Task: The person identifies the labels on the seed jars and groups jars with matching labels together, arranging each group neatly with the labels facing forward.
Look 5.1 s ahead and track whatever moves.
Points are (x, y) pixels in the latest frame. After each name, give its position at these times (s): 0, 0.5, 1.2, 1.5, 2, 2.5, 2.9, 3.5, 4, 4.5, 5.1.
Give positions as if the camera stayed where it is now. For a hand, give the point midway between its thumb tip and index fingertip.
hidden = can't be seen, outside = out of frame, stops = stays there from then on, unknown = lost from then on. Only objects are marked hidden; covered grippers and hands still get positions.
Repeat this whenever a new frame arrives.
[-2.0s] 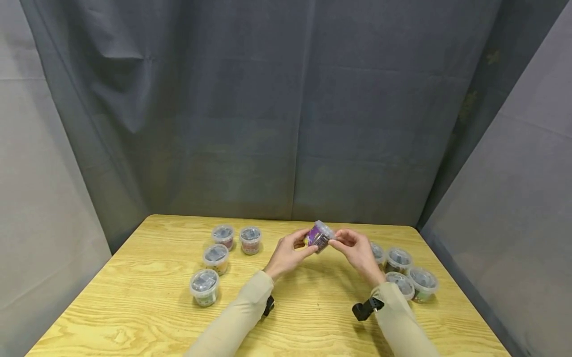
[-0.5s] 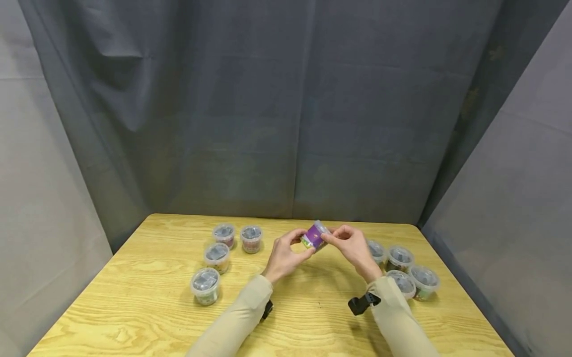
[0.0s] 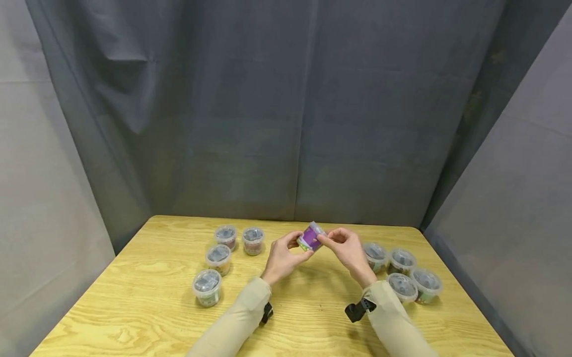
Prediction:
seed jar with purple label: (312, 237) (311, 236) (310, 236) (310, 236) (308, 236) (301, 242) (293, 243) (284, 243) stops
left hand: (317, 240) (316, 239) (316, 239) (316, 238) (315, 239) (305, 233) (300, 239) (291, 241) (285, 236) stops
right hand: (330, 237) (330, 236) (328, 234) (329, 233) (325, 233) (315, 240) (307, 243) (296, 245) stops

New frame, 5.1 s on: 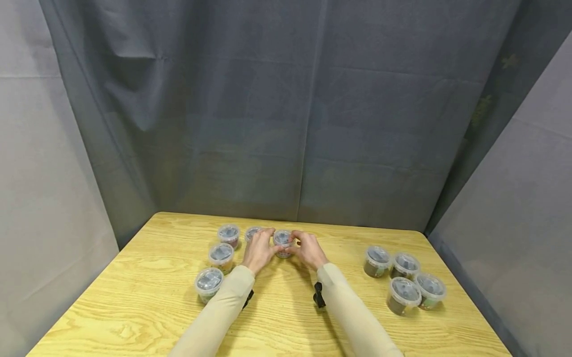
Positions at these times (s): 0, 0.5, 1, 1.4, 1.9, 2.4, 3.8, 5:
seed jar with teal label: (376, 262) (376, 262) (376, 262) (376, 262) (376, 262) (376, 262) (370, 262) (330, 244)
left hand: (288, 237) (288, 236) (300, 232) (318, 240) (344, 254) (364, 260) (373, 266) (334, 238)
right hand: (295, 245) (295, 243) (317, 238) (339, 240) (372, 246) (387, 251) (374, 258) (345, 241)

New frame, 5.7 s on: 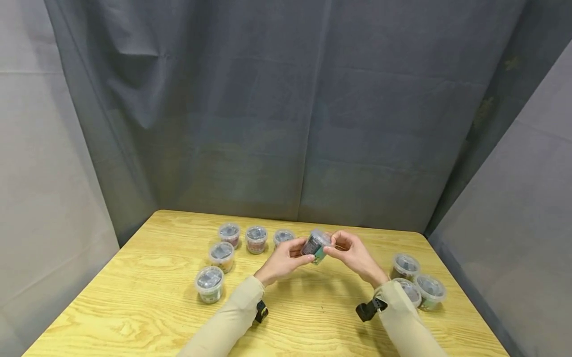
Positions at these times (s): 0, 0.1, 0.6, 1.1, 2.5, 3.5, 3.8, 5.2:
seed jar with teal label: (316, 246) (315, 246) (310, 244) (304, 245) (297, 243) (291, 243) (293, 244) (283, 248)
left hand: (320, 245) (318, 245) (314, 242) (311, 246) (304, 244) (298, 244) (297, 245) (286, 244)
right hand: (335, 246) (333, 246) (330, 245) (323, 244) (315, 242) (310, 241) (311, 241) (300, 248)

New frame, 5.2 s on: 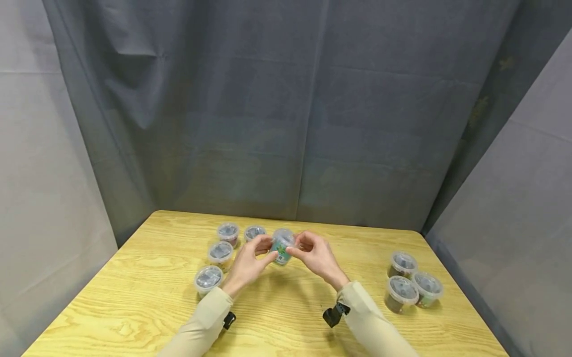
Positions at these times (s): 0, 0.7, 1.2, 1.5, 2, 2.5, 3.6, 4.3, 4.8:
seed jar with teal label: (282, 247) (263, 269) (253, 275) (248, 283) stops
left hand: (285, 243) (268, 264) (254, 278) (254, 277) (252, 279) (260, 270) (298, 271) (327, 275) (346, 269)
right hand: (299, 246) (279, 268) (267, 279) (264, 286) (261, 289) (264, 281) (321, 255) (356, 256) (382, 259)

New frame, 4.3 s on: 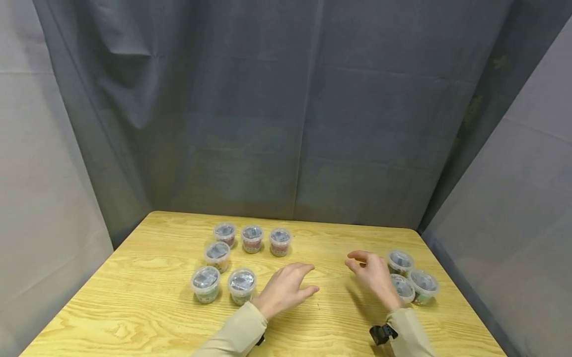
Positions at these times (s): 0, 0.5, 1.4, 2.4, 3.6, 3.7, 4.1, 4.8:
seed jar with orange label: (402, 290) (402, 290) (394, 292) (381, 280) (333, 254) (331, 251) (328, 245) (321, 245)
left hand: (324, 274) (343, 268) (385, 284) (383, 272) (333, 243) (331, 243) (330, 245) (325, 246)
right hand: (353, 255) (378, 257) (402, 276) (381, 275) (346, 253) (346, 250) (347, 244) (339, 243)

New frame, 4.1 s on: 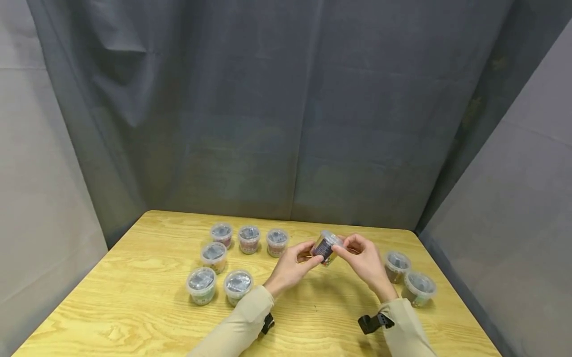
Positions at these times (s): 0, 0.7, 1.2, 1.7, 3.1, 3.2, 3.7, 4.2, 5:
seed jar with orange label: (326, 247) (320, 247) (316, 246) stops
left hand: (328, 246) (323, 248) (319, 248) stops
right hand: (345, 245) (337, 244) (334, 244) (334, 244) (331, 243) stops

